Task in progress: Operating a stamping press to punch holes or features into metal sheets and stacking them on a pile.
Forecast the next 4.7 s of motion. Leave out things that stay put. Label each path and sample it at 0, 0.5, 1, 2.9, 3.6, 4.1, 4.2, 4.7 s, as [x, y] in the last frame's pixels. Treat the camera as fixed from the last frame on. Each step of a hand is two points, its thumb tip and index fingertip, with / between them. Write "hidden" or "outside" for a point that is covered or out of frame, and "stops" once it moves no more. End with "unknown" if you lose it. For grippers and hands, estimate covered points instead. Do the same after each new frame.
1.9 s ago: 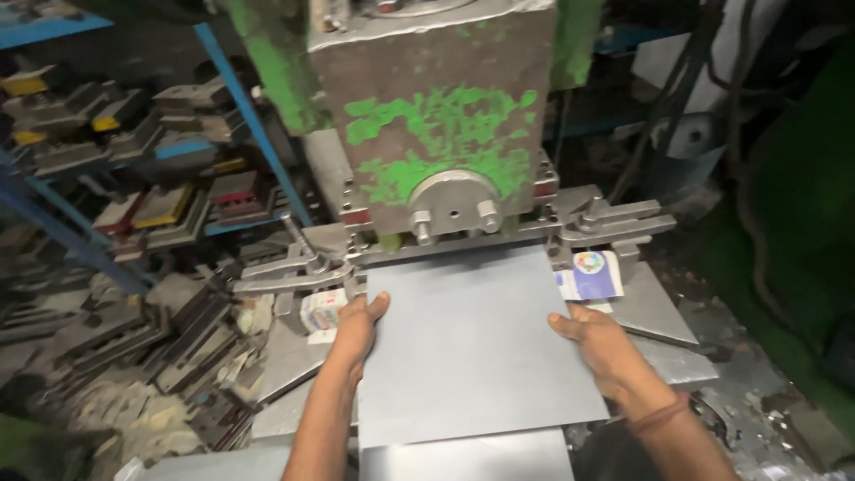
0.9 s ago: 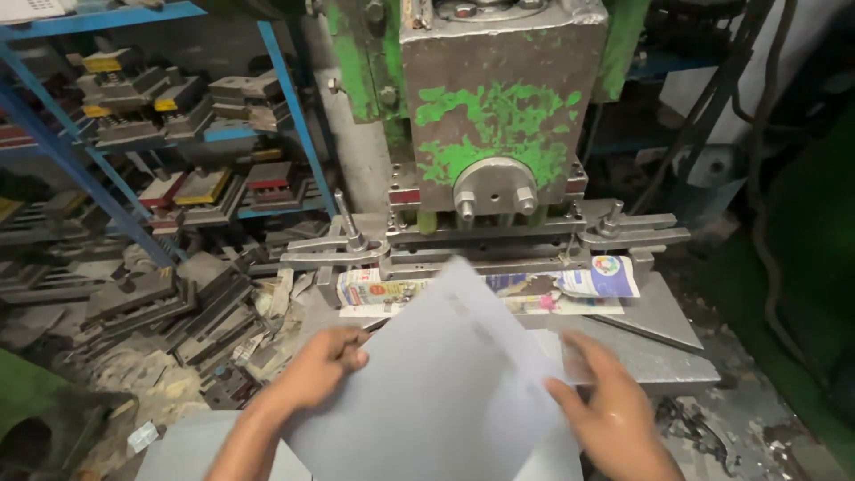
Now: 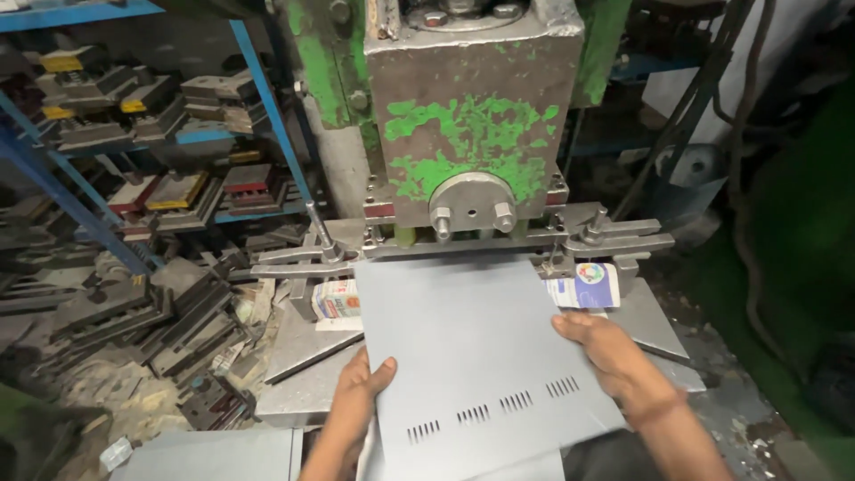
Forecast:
grey metal sheet: [474, 358] [482, 359] [469, 341] hidden outside stops
grey metal sheet: [207, 458] [207, 458] [207, 458] [397, 419] [467, 331] [535, 427] [543, 419] [407, 452]
left hand: [392, 366]/[389, 341] [396, 344]/[393, 330] [381, 326]/[389, 318] [308, 452]/[313, 438] [382, 307]/[383, 321] [431, 449]/[410, 432] [465, 473]/[440, 421] outside/[341, 461]
right hand: [559, 323]/[555, 320] [577, 350]/[559, 346] [552, 317]/[540, 316] [535, 415]/[532, 412] [536, 317]/[532, 321] [640, 460]/[621, 430] [632, 467]/[613, 433] outside/[488, 454]

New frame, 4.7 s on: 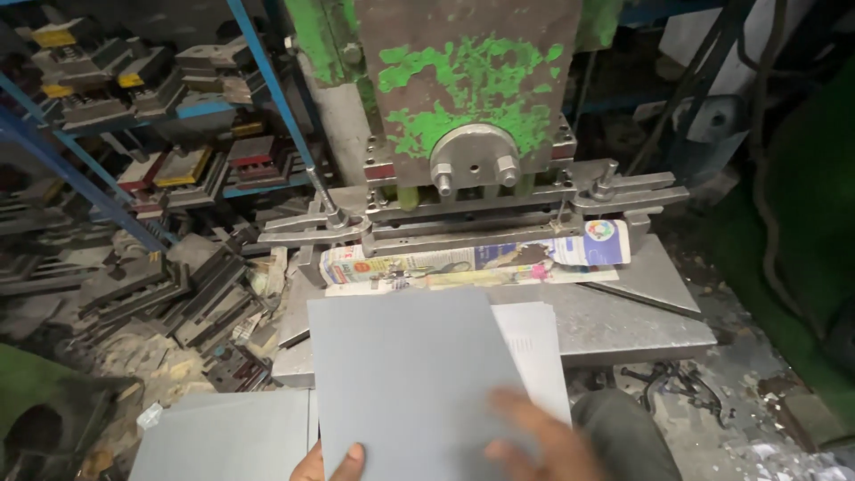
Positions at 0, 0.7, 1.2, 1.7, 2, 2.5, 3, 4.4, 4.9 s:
grey metal sheet: [417, 408] [479, 308] [481, 306] [488, 313] [476, 325] [447, 409] [475, 340] [484, 315] [546, 414]
grey metal sheet: [220, 441] [220, 441] [220, 441] [220, 441] [220, 441] [220, 441] [220, 441] outside [331, 448]
left hand: [358, 449]/[353, 422] [389, 289]/[396, 285] [393, 291]/[398, 285] [397, 293]/[401, 292] [388, 335]/[394, 316] [387, 312]/[415, 297] [381, 351]/[389, 338] [178, 417]/[161, 406] unknown
right hand: [500, 456]/[497, 412] [569, 299]/[574, 310] [562, 302]/[568, 310] [564, 298]/[567, 303] [574, 355]/[569, 360] [501, 355]/[511, 353] [571, 328]/[555, 330] [570, 294]/[563, 291] [587, 421]/[594, 389]

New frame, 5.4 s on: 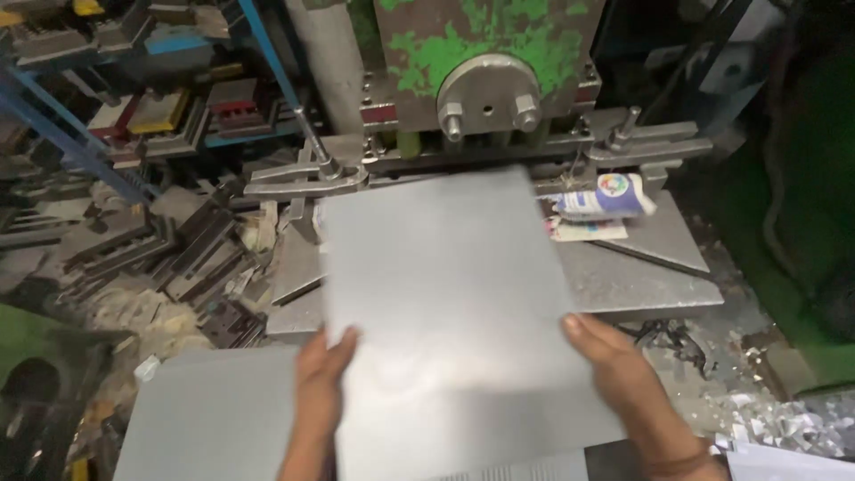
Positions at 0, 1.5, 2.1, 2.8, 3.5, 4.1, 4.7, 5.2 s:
grey metal sheet: [454, 327] [453, 228] [437, 295] [497, 258] [489, 242] [504, 247] [497, 365] [497, 365]
grey metal sheet: [214, 421] [214, 421] [214, 421] [214, 421] [214, 421] [214, 421] [203, 474] outside
left hand: [346, 343]/[357, 331] [377, 215]/[371, 217] [363, 273]/[372, 262] [402, 282]/[409, 265] [401, 248]/[404, 235] [175, 453]/[131, 450] outside outside
right hand: [574, 328]/[563, 322] [575, 226]/[574, 221] [554, 291]/[577, 232] [591, 239]/[578, 251] [581, 206]/[566, 204] [605, 237]/[593, 237] [606, 338]/[613, 315] [530, 366]/[527, 344]

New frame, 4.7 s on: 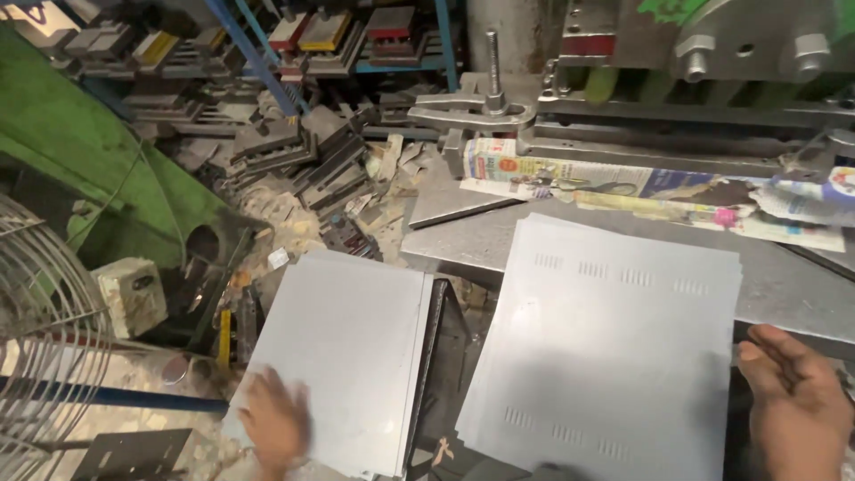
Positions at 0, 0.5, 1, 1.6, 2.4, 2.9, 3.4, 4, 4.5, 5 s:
grey metal sheet: [341, 358] [351, 389] [344, 375] [347, 377] [344, 375] [614, 275] [635, 235] [645, 235] [587, 267] [604, 275]
left hand: [295, 391]/[257, 372] [286, 467]/[270, 456] [286, 461]/[248, 434] [298, 466]/[265, 442] [360, 438]/[350, 418] [505, 277]/[505, 250] [548, 194]/[547, 175] [551, 194]/[546, 172] [492, 244]/[503, 230] [507, 247]/[476, 191]
right hand: [748, 362]/[764, 340] [653, 363]/[654, 340] [394, 436]/[404, 443] [411, 441]/[412, 456] [406, 419]/[403, 408] [755, 325]/[729, 314] [775, 237]/[742, 232] [780, 234]/[750, 233] [731, 323]/[755, 301] [724, 300]/[707, 306]

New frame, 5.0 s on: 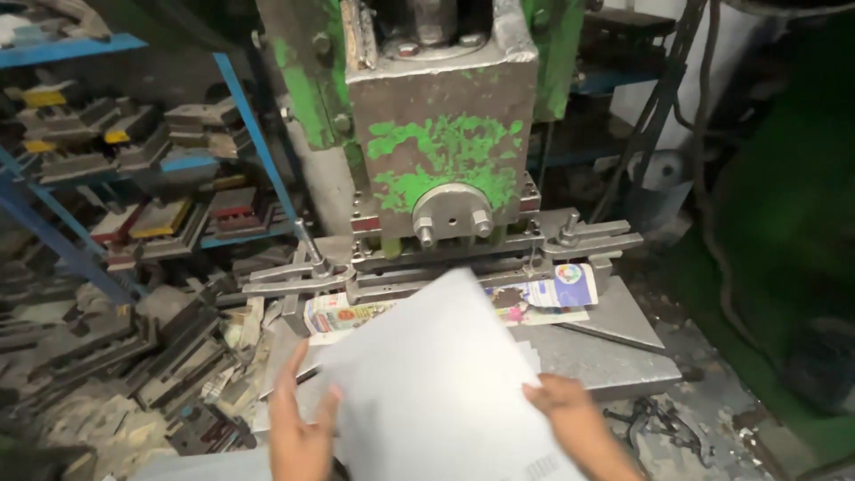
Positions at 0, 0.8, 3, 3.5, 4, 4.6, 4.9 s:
grey metal sheet: [441, 394] [463, 341] [470, 424] stops
grey metal sheet: [207, 468] [207, 468] [289, 442] [461, 357] [458, 332] stops
left hand: [349, 397]/[312, 353] [376, 345]/[380, 334] outside [377, 349]/[385, 335] [368, 341]/[378, 332] [370, 335]/[375, 324] [373, 332]/[376, 322]
right hand: [526, 388]/[521, 395] [540, 320]/[534, 323] [473, 443]/[467, 438] [544, 346]/[541, 340] [530, 314]/[534, 312] [527, 308]/[521, 304] [531, 307]/[520, 306]

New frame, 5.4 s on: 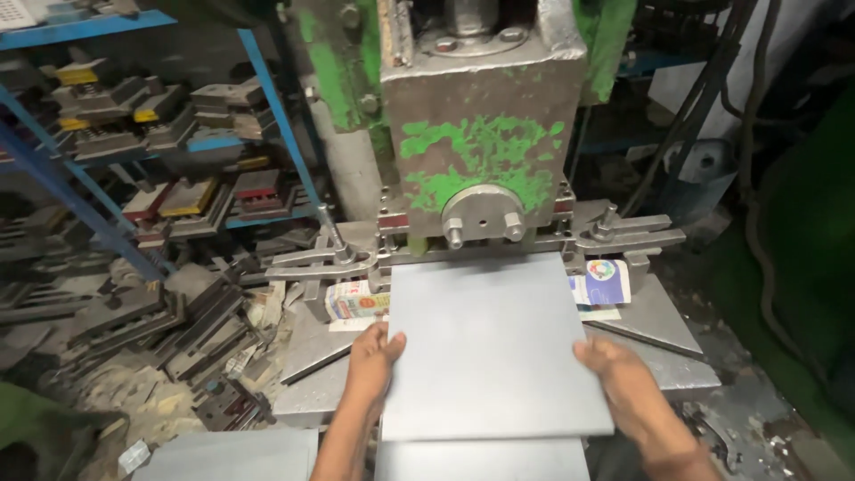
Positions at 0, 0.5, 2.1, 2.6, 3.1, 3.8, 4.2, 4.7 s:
grey metal sheet: [488, 345] [394, 468] [488, 335] [502, 433] stops
grey metal sheet: [227, 457] [227, 457] [227, 457] [227, 457] [344, 424] [487, 339] [493, 338] [484, 351]
left hand: [400, 344]/[402, 332] [386, 353]/[422, 343] [293, 376]/[278, 358] unknown
right hand: [580, 354]/[571, 352] [464, 388]/[475, 378] [574, 318]/[564, 321] [593, 430]/[602, 397] [498, 427]/[487, 421] [560, 305]/[570, 316] [567, 308]/[580, 317] [566, 353]/[585, 369]

